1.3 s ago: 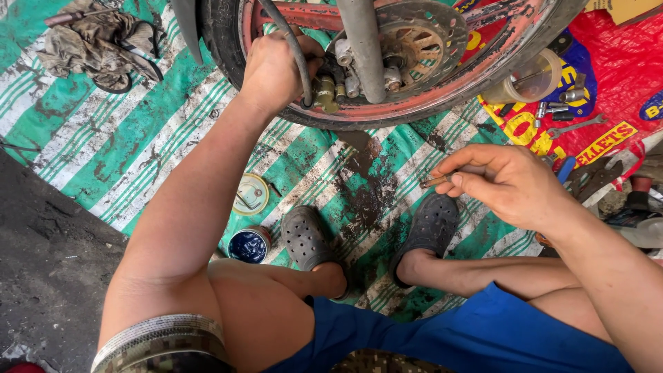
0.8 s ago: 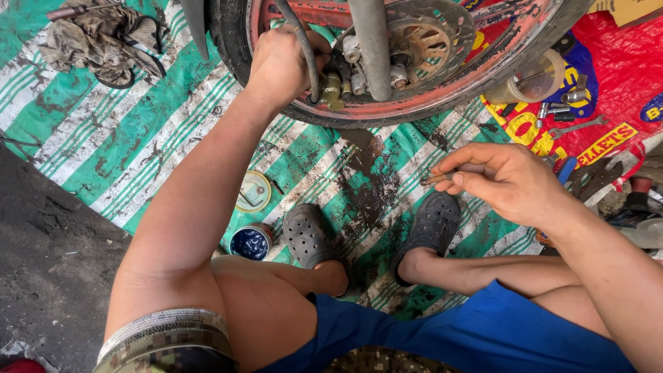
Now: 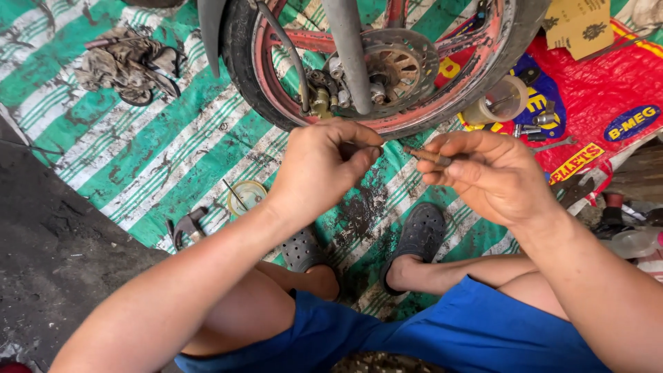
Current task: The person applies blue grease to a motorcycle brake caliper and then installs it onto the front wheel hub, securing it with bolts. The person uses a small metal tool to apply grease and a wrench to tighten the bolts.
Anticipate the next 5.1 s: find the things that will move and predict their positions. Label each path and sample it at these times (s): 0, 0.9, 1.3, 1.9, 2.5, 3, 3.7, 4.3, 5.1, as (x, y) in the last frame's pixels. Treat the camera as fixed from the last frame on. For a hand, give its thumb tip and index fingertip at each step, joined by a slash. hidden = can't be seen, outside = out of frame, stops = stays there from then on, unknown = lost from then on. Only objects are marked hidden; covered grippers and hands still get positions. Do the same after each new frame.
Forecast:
rusty metal bolt: (427, 156) (416, 182) (418, 186) (417, 165) (415, 162) (404, 155) (355, 97) (362, 100) (353, 98)
brass-colored brake caliper: (321, 95) (321, 95) (321, 95) (321, 95) (324, 91) (316, 83) (325, 74) stops
left hand: (372, 153)/(377, 147) (398, 182)/(390, 169) (414, 200)/(414, 187) (325, 153)/(303, 135) (338, 106)/(301, 84) (339, 104)/(309, 66) (350, 98)/(322, 56) stops
right hand: (451, 171)/(443, 152) (425, 200)/(426, 183) (422, 197)/(422, 175) (429, 189)/(423, 166) (425, 179)/(421, 159) (414, 170)/(409, 155) (358, 107)/(358, 93) (367, 116)/(370, 100) (353, 102)/(357, 90)

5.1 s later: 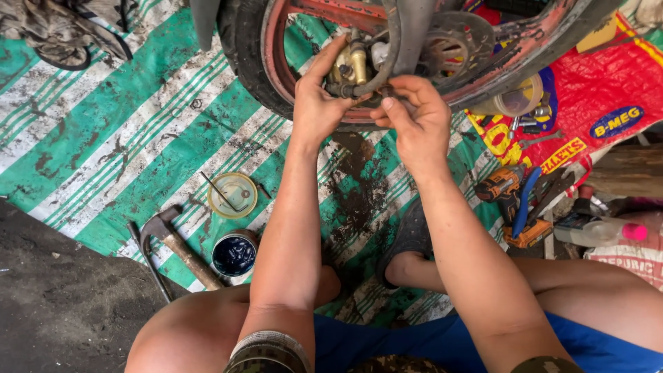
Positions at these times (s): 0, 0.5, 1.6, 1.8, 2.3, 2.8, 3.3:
right hand: (386, 98)/(391, 83) (397, 82)/(406, 71) (404, 79)/(405, 75) (403, 75)/(405, 75) (404, 64)/(396, 81) (400, 65)/(398, 85) (410, 59)/(401, 79)

